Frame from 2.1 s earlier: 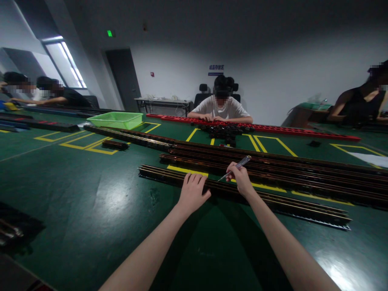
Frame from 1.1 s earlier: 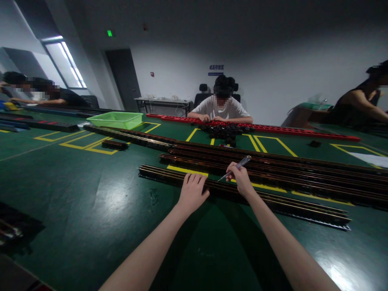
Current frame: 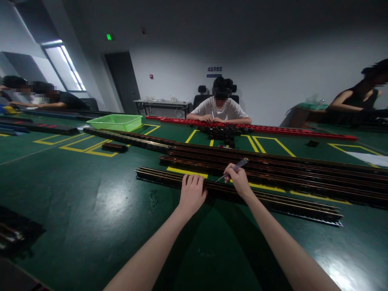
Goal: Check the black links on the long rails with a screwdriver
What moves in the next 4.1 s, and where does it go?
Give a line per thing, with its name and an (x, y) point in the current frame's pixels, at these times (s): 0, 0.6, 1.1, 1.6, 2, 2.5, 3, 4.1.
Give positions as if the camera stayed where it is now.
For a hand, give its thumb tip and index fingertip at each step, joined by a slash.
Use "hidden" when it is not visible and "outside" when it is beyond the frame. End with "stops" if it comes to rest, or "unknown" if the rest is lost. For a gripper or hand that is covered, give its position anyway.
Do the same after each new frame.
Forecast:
long copper-edged rail with black links: (230, 192) (221, 190) stops
left hand: (204, 187)/(204, 180) (195, 186)/(204, 180) (206, 189)/(206, 179) stops

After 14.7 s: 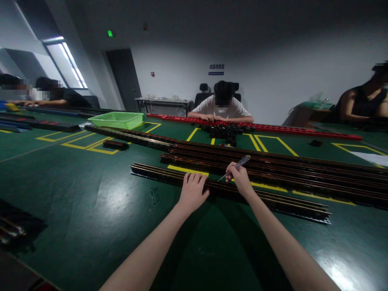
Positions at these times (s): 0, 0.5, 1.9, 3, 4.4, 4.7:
long copper-edged rail with black links: (222, 188) (223, 189) (213, 186) stops
left hand: (208, 187)/(207, 178) (208, 186)/(207, 178) (199, 184)/(208, 179) (209, 188)/(209, 179) stops

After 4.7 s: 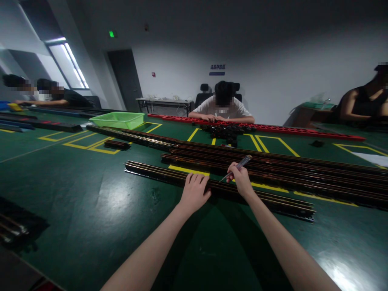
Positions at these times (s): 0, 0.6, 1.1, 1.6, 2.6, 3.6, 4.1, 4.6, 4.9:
long copper-edged rail with black links: (213, 187) (213, 187) (213, 187) (212, 186) (203, 184) stops

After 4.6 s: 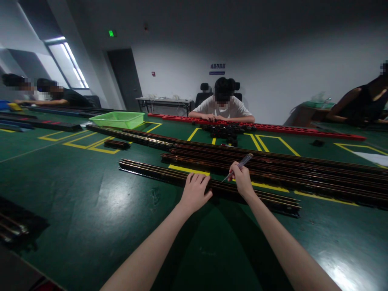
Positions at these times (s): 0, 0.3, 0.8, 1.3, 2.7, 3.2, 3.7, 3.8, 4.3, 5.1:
long copper-edged rail with black links: (203, 184) (204, 184) (203, 184) (203, 184) (202, 184) (192, 181) stops
left hand: (211, 188)/(210, 179) (211, 188)/(210, 179) (211, 188)/(211, 179) (211, 188)/(210, 179) (211, 187)/(208, 180) (201, 185)/(208, 178) (201, 186)/(211, 180) (205, 187)/(211, 180) (210, 188)/(211, 179) (210, 188)/(212, 179)
right hand: (231, 166)/(232, 173) (231, 167)/(232, 173) (230, 166)/(232, 173) (230, 166)/(232, 172) (229, 166)/(230, 173) (224, 168)/(224, 173) (231, 166)/(232, 173) stops

